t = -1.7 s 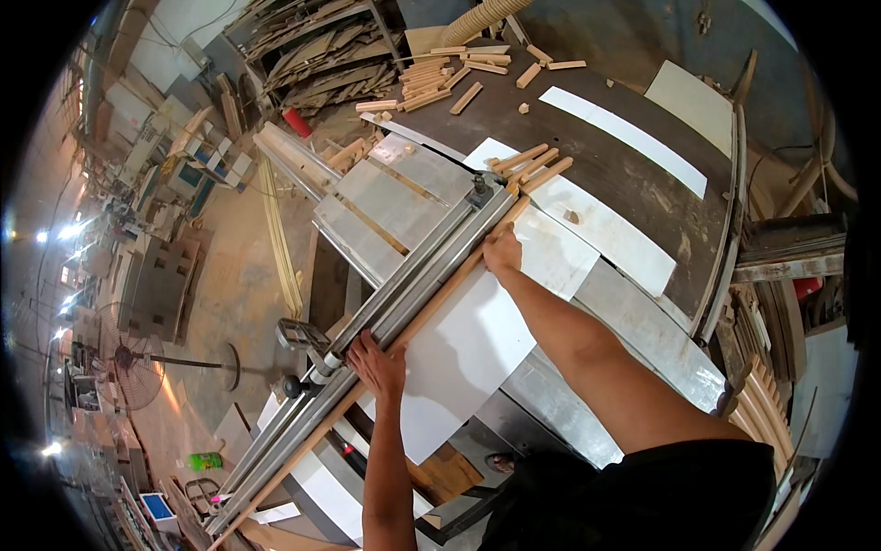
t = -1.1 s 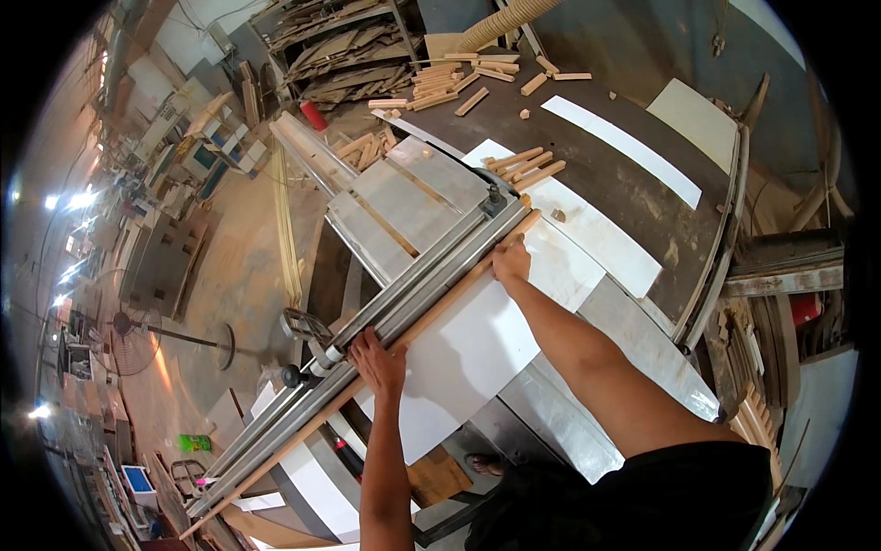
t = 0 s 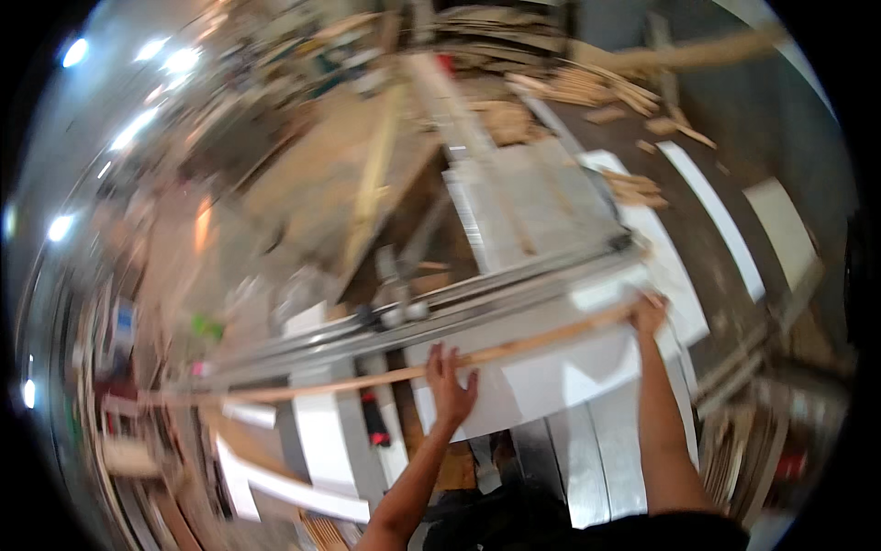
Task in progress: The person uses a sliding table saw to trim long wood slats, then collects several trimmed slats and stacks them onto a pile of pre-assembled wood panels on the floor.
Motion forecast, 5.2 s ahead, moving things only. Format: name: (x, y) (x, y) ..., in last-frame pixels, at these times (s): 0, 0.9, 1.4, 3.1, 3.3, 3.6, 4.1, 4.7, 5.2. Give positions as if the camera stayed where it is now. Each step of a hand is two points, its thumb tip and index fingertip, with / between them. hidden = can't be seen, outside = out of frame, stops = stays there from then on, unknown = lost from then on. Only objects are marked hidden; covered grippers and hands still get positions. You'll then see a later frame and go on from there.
long wooden slat: (429, 369) (343, 429) (281, 463) hidden outside (507, 360) (553, 408) (588, 390) (643, 316)
left hand: (472, 371)/(454, 347) (302, 425)/(315, 433) (208, 473)/(220, 487) unknown
right hand: (639, 297)/(649, 292) (669, 401)/(669, 405) (672, 393)/(678, 387) (528, 461)/(519, 450) (549, 448)/(532, 432) (613, 440)/(565, 391) (592, 384)/(596, 380) (635, 360)/(650, 355) (595, 333)/(626, 328)

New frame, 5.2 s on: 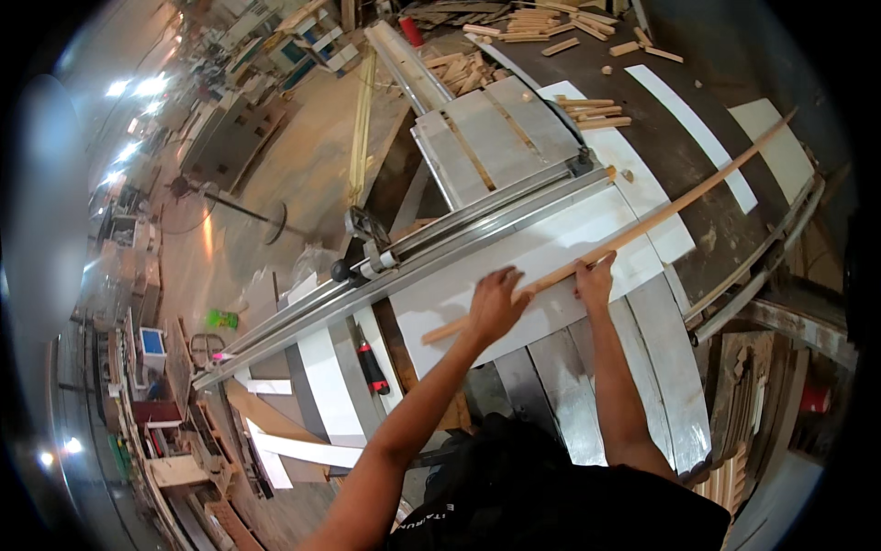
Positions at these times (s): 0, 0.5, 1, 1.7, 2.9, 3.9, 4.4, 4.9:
long wooden slat: (626, 237) (626, 188) (623, 184) (603, 197) (623, 184) stops
metal flip stop: (366, 231) (364, 231) (380, 294) (387, 291) stops
sliding saw table with fence: (523, 275) (523, 275) (523, 275) (523, 275) (523, 275) (558, 264) stops
left hand: (529, 293)/(521, 275) (365, 227)/(351, 225) (407, 319)/(401, 310) (468, 332)/(441, 312) (537, 234)/(511, 203) stops
right hand: (581, 261)/(617, 253) (584, 202)/(608, 199) (580, 200)/(590, 205) (556, 216)/(565, 220) (586, 228)/(587, 220) (658, 182)/(660, 164) stops

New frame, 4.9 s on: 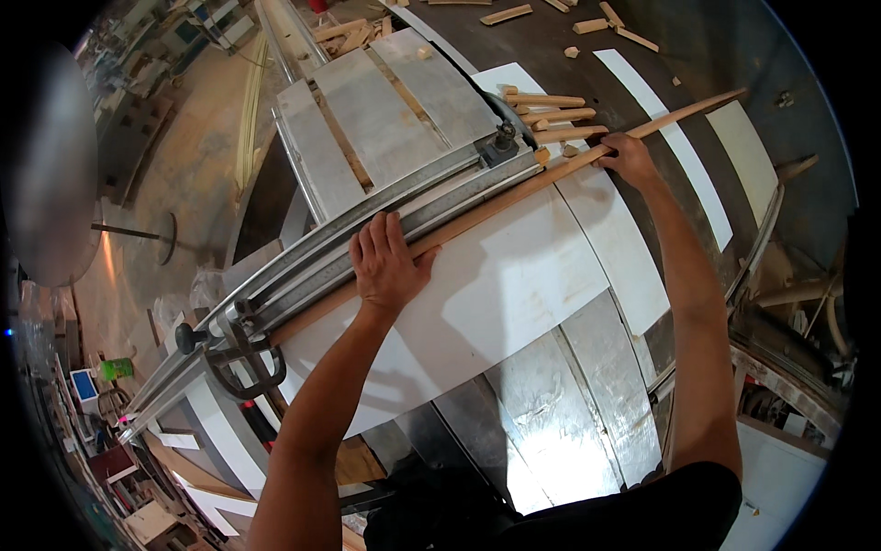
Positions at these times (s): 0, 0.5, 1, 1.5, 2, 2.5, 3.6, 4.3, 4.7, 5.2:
long wooden slat: (553, 175) (552, 173) (550, 172) (673, 143) (679, 197) (648, 246) (643, 271) (593, 344) (561, 390) (565, 373)
short cut wooden slat: hidden hidden hidden (420, 247) (413, 250) (399, 263) (425, 433) (239, 511) (218, 488) (216, 496)
sliding saw table with fence: (471, 296) (472, 297) (470, 298) (468, 297) (459, 292) (453, 294) (421, 320) stops
left hand: (433, 248)/(393, 211) (432, 248)/(391, 213) (433, 247)/(392, 212) (430, 247)/(394, 211) (430, 245)/(395, 208) (430, 247)/(395, 209) (446, 401)/(434, 394) (268, 491)/(261, 491) (241, 475)/(233, 476) (354, 468)/(338, 446)
right hand: (598, 163)/(603, 141) (598, 165)/(602, 140) (597, 165)/(602, 141) (623, 190)/(628, 165) (623, 292)/(627, 261) (542, 378)/(557, 341) (542, 377)/(550, 347) (482, 388)/(493, 362) (448, 417)/(457, 397) (417, 430)/(427, 409)

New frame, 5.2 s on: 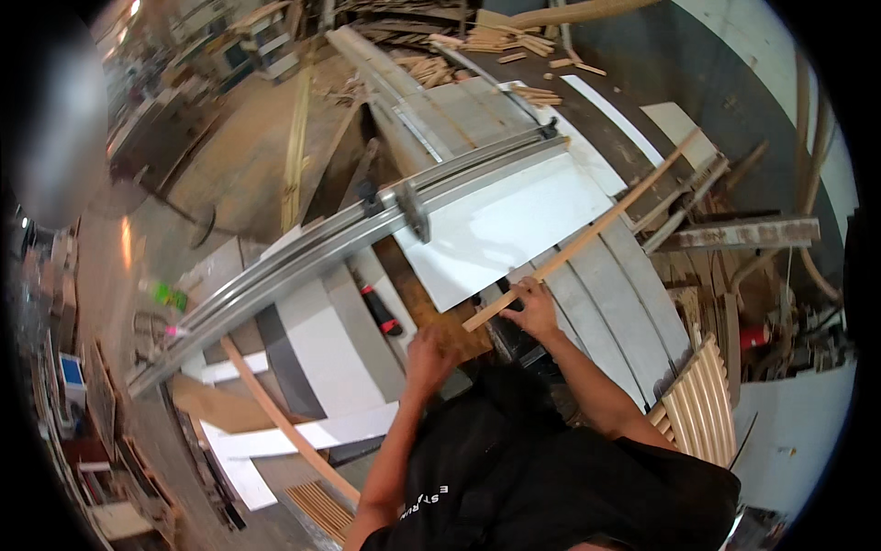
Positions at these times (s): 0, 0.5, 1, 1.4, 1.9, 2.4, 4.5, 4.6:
long wooden slat: (599, 226) (598, 208) (585, 171) (565, 155) (558, 156) (547, 160) stops
sliding saw table with fence: (502, 227) (502, 227) (502, 227) (502, 227) (502, 227) (502, 227) (531, 213) (531, 212)
left hand: (457, 349)/(442, 328) (474, 308)/(462, 301) (453, 247)/(448, 241) (436, 227)/(431, 222) (473, 204)/(453, 176) (457, 211)/(451, 178) (515, 185)/(496, 157) (515, 185)/(496, 157)
right hand: (506, 312)/(514, 287) (564, 252)/(583, 248) (544, 191)/(554, 193) (527, 173)/(535, 177) (529, 171)/(532, 174) (517, 176)/(523, 180) (582, 158)/(583, 145) (582, 157)/(583, 145)

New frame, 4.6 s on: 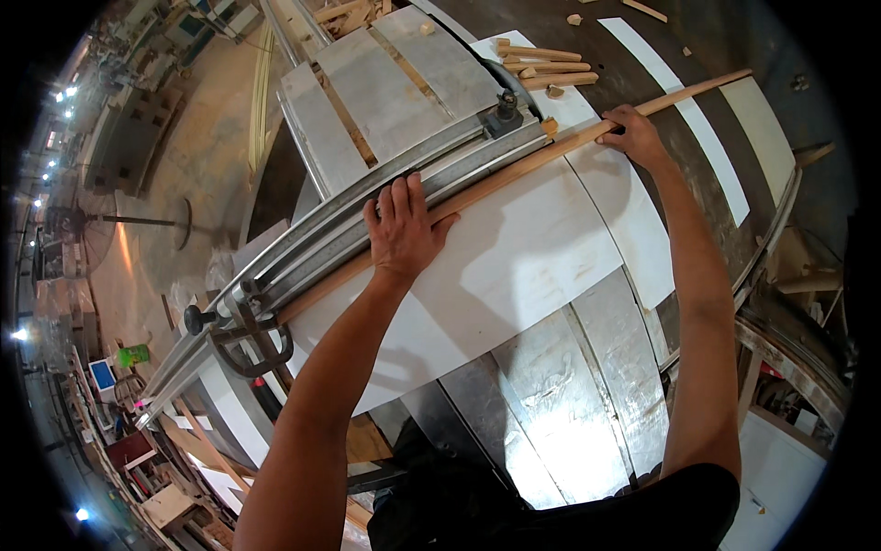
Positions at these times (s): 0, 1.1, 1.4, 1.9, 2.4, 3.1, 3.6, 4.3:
long wooden slat: (530, 163) (540, 157) (670, 107) (693, 160) (680, 276) (627, 352) (638, 327) (636, 304)
short cut wooden slat: hidden hidden (426, 216) (417, 220) (420, 221) (415, 250) (414, 398) (246, 471)
sliding saw table with fence: (475, 275) (478, 274) (476, 272) (466, 273) (461, 280) (431, 285) stops
left hand: (455, 218)/(413, 176) (453, 217)/(413, 174) (453, 215)/(413, 174) (455, 214)/(415, 173) (453, 214)/(414, 172) (396, 283)/(394, 268) (393, 436)/(393, 426) (277, 485)/(268, 488)
right hand: (600, 141)/(605, 116) (600, 142)/(605, 115) (609, 148)/(615, 122) (655, 237)/(654, 203) (571, 385)/(577, 355) (529, 416)/(562, 387) (559, 368)/(581, 352) (570, 341)/(598, 327)

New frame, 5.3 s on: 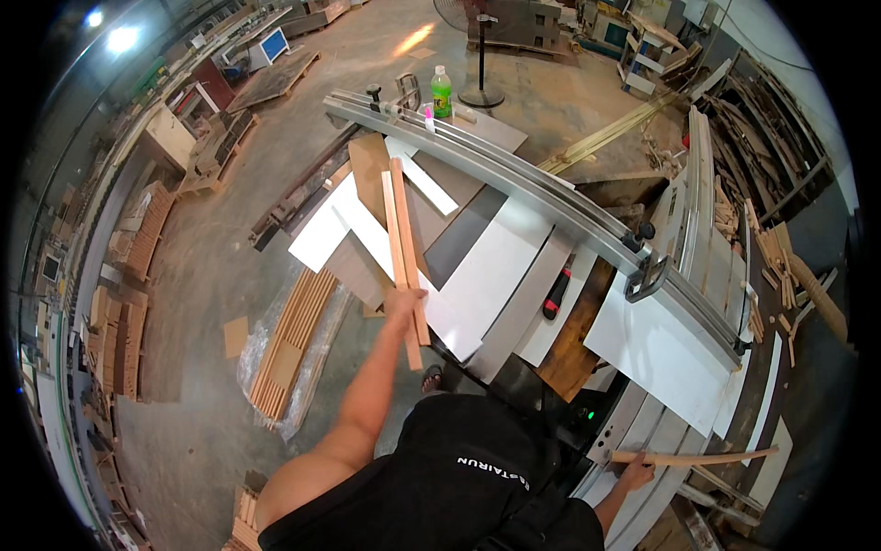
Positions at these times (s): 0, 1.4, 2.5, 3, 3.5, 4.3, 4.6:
short cut wooden slat: (409, 251) (653, 511) outside outside outside outside outside
short cut wooden slat: (399, 269) (650, 497) (645, 546) (624, 550) outside outside outside
left hand: (422, 290)/(411, 292) (591, 461)/(601, 447) (587, 495)/(620, 504) (576, 502)/(607, 516) (569, 486)/(595, 486) (580, 439)/(591, 438) (585, 436)/(598, 432)
right hand: (643, 450)/(652, 462) (635, 470)/(634, 470) (616, 525)/(615, 538) (605, 523)/(596, 542) outside outside outside

